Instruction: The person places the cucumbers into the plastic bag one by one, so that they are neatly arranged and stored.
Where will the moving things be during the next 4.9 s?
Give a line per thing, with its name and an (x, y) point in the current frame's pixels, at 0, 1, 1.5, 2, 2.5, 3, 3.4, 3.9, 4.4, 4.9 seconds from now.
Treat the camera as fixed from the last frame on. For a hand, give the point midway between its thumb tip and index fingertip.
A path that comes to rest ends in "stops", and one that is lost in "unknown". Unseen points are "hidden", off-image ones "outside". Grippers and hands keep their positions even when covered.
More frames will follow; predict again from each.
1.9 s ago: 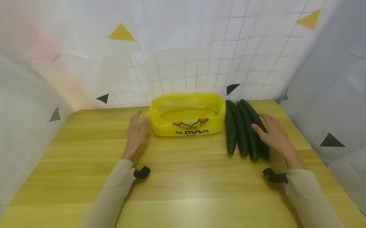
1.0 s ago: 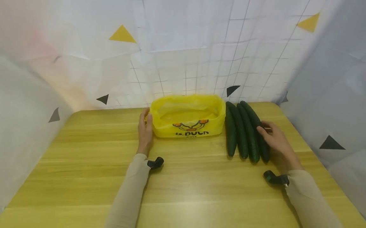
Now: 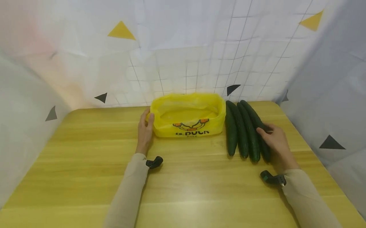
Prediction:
dark green cucumber: (257, 125) (267, 118) (274, 109) (276, 102) (282, 93) (280, 87) (284, 80) (280, 79) (265, 78) (245, 84)
right hand: (265, 125) (277, 120) (282, 112) (272, 106) (278, 99) (274, 95) (275, 88) (270, 86) (256, 87) (241, 90)

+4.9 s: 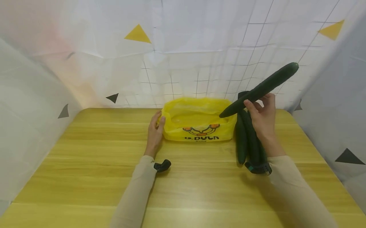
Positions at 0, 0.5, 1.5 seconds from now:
dark green cucumber: (260, 91) (243, 94) (220, 100)
right hand: (255, 97) (242, 98) (226, 104)

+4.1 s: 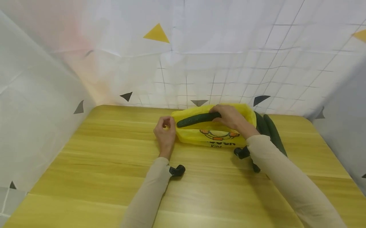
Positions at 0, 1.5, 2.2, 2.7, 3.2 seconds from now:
right hand: (215, 117) (216, 117) (216, 117) (219, 116) (226, 117)

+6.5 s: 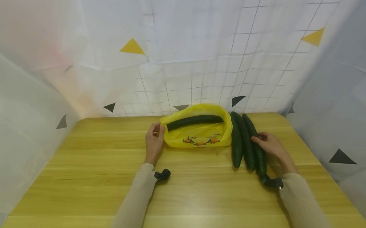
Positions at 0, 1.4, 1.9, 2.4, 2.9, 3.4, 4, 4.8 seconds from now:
dark green cucumber: (257, 143) (260, 142) (261, 141) (265, 133) (271, 117) (281, 101) (288, 92) (257, 92)
right hand: (259, 135) (265, 134) (266, 133) (273, 127) (277, 115) (281, 107) (282, 101) (253, 100)

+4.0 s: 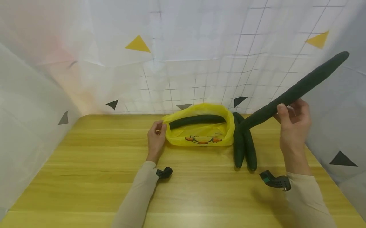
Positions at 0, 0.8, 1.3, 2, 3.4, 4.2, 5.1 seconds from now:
dark green cucumber: (293, 93) (262, 92) (249, 93) (230, 102) (213, 117) (199, 124) (196, 126)
right hand: (286, 102) (258, 100) (247, 101) (233, 107) (218, 118) (210, 124) (204, 125)

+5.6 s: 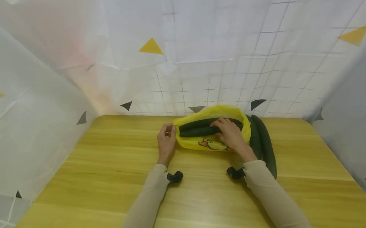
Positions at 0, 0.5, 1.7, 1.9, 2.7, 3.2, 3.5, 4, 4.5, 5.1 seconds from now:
right hand: (217, 130) (217, 132) (217, 136) (219, 136) (236, 128) (248, 123) (255, 121) (264, 120) (271, 124) (273, 127)

